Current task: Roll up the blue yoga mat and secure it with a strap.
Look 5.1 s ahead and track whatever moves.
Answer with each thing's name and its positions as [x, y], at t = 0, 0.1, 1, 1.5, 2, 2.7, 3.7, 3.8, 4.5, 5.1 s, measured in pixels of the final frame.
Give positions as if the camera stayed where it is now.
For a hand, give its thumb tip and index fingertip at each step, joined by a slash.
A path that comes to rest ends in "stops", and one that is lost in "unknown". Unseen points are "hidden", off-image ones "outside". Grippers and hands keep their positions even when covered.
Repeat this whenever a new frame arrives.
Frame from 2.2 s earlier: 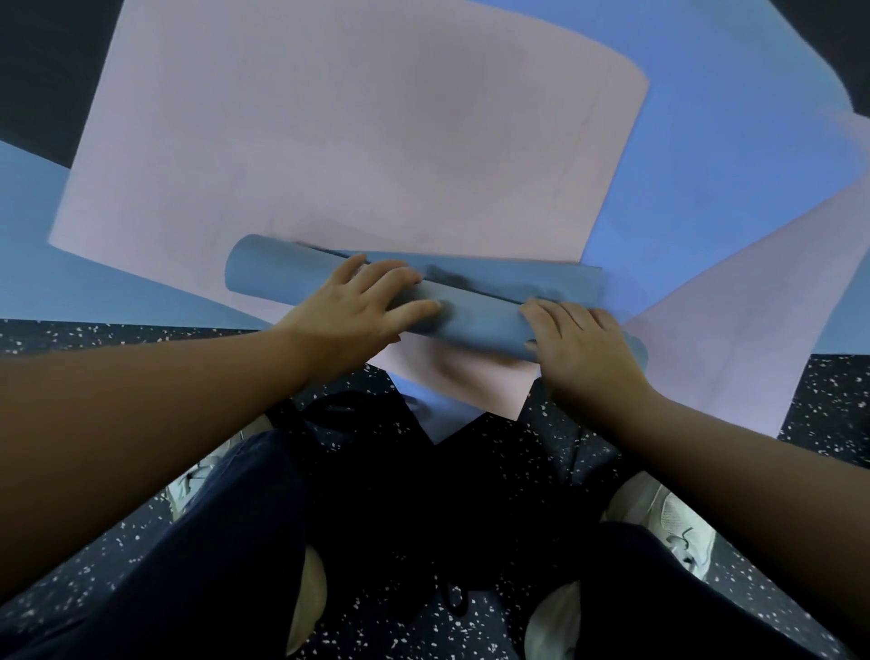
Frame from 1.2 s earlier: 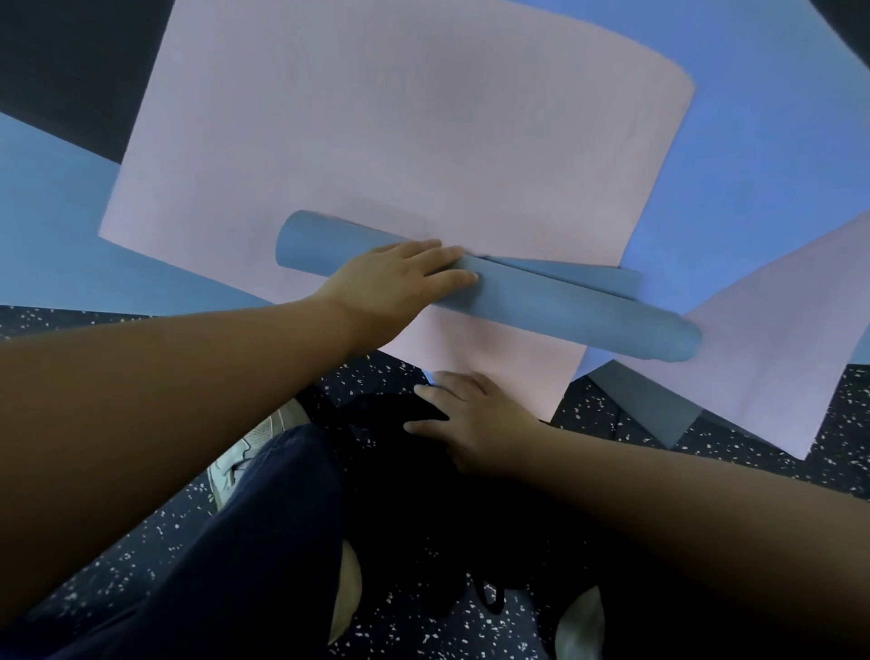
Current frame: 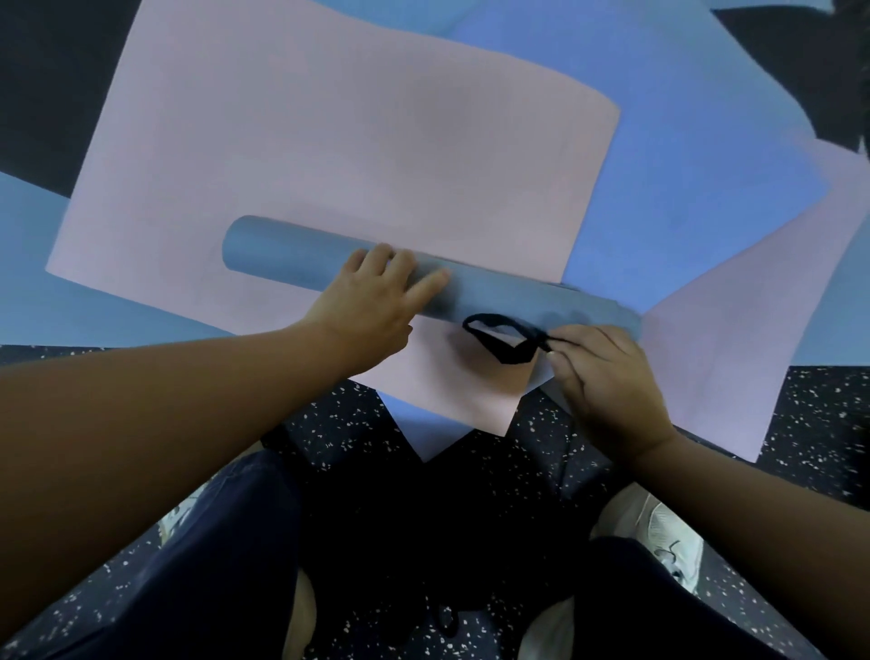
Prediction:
light blue rolled yoga mat: [432, 283] [434, 282] [450, 248] [534, 123] outside [165, 491] outside outside outside [5, 575]
black elastic strap: [507, 337] [522, 326] [604, 355] hidden hidden hidden [91, 571] [118, 576] outside outside
left hand: [391, 333]/[437, 268] [411, 322]/[474, 263] [489, 276]/[533, 208] [504, 224]/[477, 42] unknown
right hand: [557, 341]/[550, 341] [566, 341]/[559, 338] [629, 322]/[622, 321] outside unknown

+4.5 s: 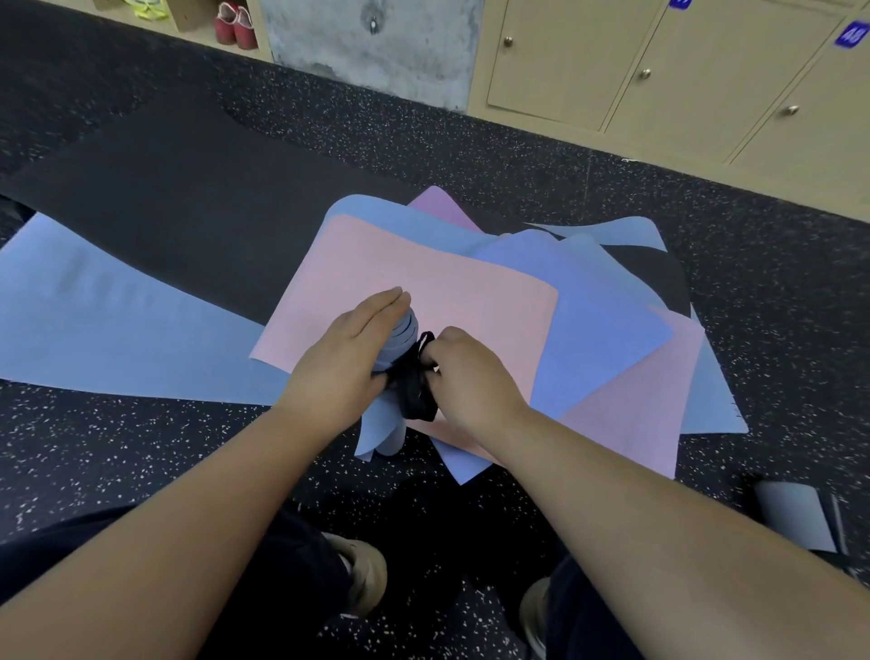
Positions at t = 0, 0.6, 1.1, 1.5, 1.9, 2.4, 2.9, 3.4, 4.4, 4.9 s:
light blue rolled yoga mat: [386, 395] [390, 403] [402, 406] [404, 385] [418, 389] [417, 393] [427, 395] [418, 390] [410, 397] [416, 386]
black elastic strap: [415, 381] [416, 375] [427, 354] [425, 355] [440, 349] [435, 339] [431, 341] [425, 336] [410, 344] [445, 400]
left hand: [385, 371]/[401, 296] [373, 370]/[409, 314] [407, 370]/[414, 324] [433, 400]/[412, 340] [396, 364]/[399, 358] [436, 339]/[434, 348] [421, 358]/[417, 357] [389, 341]/[410, 331] [449, 372]/[428, 315] [439, 402]/[429, 337]
right hand: [434, 363]/[429, 369] [425, 356]/[428, 325] [443, 354]/[424, 304] [444, 349]/[439, 326] [461, 343]/[458, 332] [440, 345]/[441, 320] [454, 376]/[452, 321] [449, 361]/[444, 336] [434, 379]/[426, 351] [437, 395]/[444, 356]

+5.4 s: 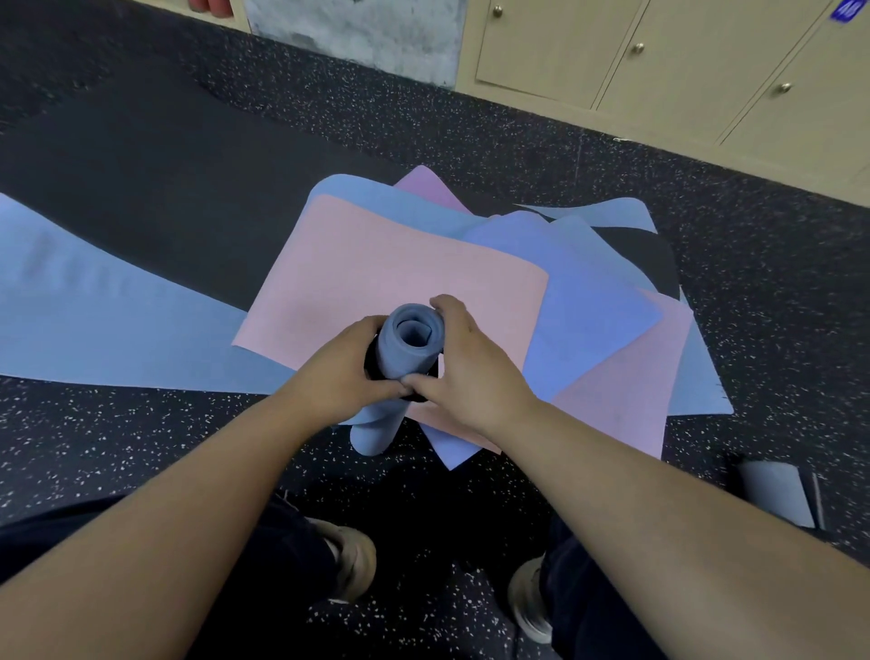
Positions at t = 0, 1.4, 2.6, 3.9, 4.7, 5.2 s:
light blue rolled yoga mat: [400, 370] [494, 396] [783, 440] outside outside outside
black elastic strap: [408, 391] [491, 408] [742, 465] [839, 469] outside outside
left hand: [413, 383]/[405, 321] [480, 389]/[462, 372] outside/[779, 289] [812, 502]/[809, 450] outside outside
right hand: [403, 375]/[429, 296] [540, 336]/[551, 321] [831, 464]/[813, 427] outside outside outside

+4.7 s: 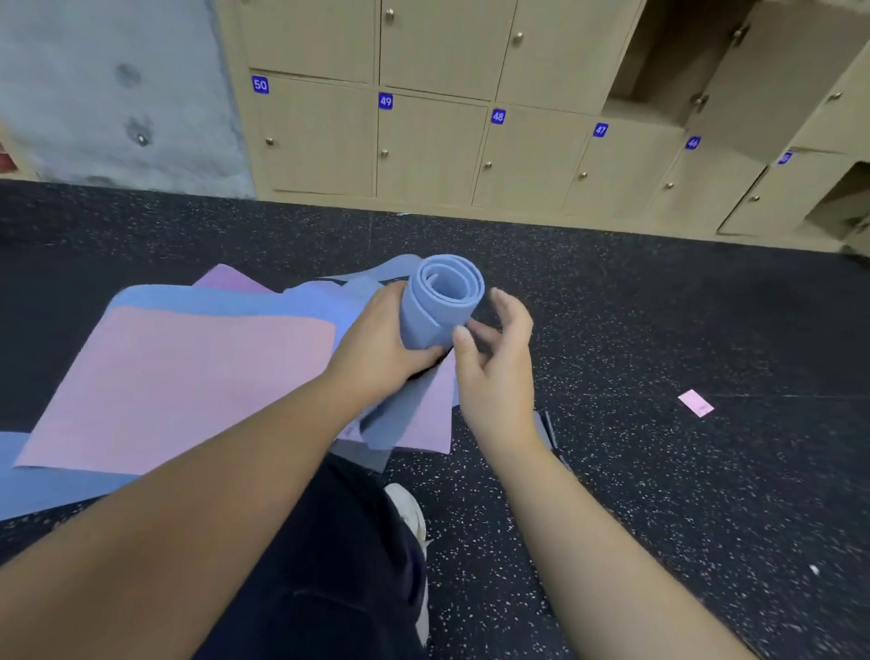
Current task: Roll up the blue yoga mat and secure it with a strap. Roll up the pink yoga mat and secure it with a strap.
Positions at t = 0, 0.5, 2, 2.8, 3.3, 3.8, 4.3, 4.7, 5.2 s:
light blue rolled yoga mat: [424, 347] [475, 386] [502, 425] [518, 509] [524, 536] [534, 527] [564, 506] stops
black elastic strap: [424, 367] [480, 398] [511, 433] [514, 479] [514, 488] [522, 476] [548, 460] stops
gray rolled yoga mat with strap: [546, 435] [546, 435] [546, 435] [546, 435] [546, 435] [566, 472] [589, 468] stops
left hand: [450, 344]/[435, 293] [491, 379]/[477, 325] [513, 395]/[491, 341] [491, 439]/[484, 396] [496, 452]/[490, 412] [495, 456]/[487, 415] [499, 461]/[492, 419] stops
right hand: [459, 329]/[487, 293] [510, 376]/[512, 365] [483, 445]/[535, 407] [507, 497]/[540, 475] [516, 560]/[529, 510] [520, 541]/[569, 507] [551, 524]/[583, 500] [548, 514]/[580, 491] [562, 524]/[574, 495]

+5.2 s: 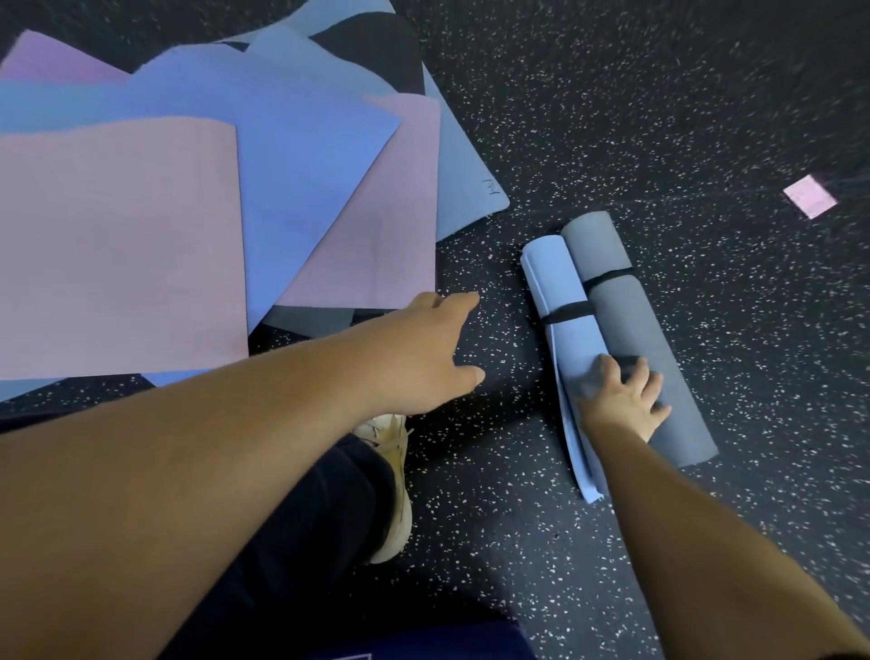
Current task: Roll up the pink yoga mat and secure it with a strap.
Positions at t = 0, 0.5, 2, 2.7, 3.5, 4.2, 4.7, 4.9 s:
light blue rolled yoga mat: [582, 361] [499, 255] stops
pink yoga mat with green underside: [120, 252] [120, 252] [120, 252] [120, 252] [64, 253] outside outside outside
gray rolled yoga mat with strap: [639, 336] [489, 219] stops
left hand: [484, 360]/[476, 279] [462, 341]/[451, 271] [98, 245]/[100, 196] [157, 325]/[179, 275] [91, 236]/[74, 168] outside unknown
right hand: [586, 397]/[606, 358] [523, 365]/[548, 338] [157, 236]/[178, 195] [195, 302]/[229, 263] [134, 254]/[113, 215] outside outside unknown

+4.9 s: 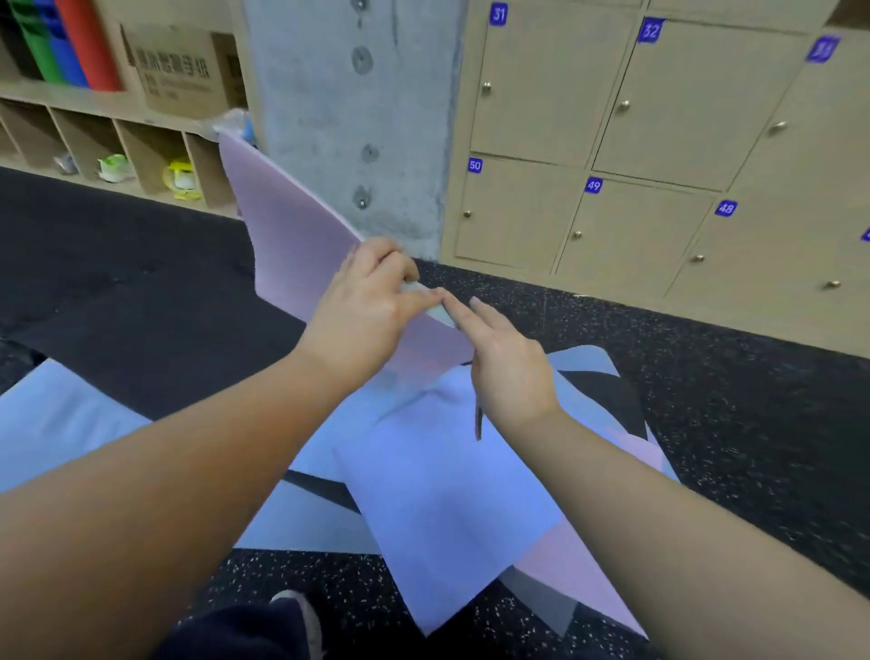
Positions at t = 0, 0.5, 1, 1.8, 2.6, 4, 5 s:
pink yoga mat with green underside: [319, 259] [470, 345] [479, 396] [472, 413] [470, 428] [461, 452] [464, 450]
left hand: [404, 293]/[431, 285] [401, 409]/[455, 372] [429, 451]/[448, 450] [423, 542]/[440, 497] [422, 523]/[452, 502] [402, 556]/[438, 567] [409, 546]/[433, 549]
right hand: [493, 359]/[446, 282] [530, 408]/[490, 391] [519, 469]/[488, 438] [516, 512]/[505, 508] [513, 570]/[488, 527] [502, 587]/[485, 569] [495, 577]/[489, 573]

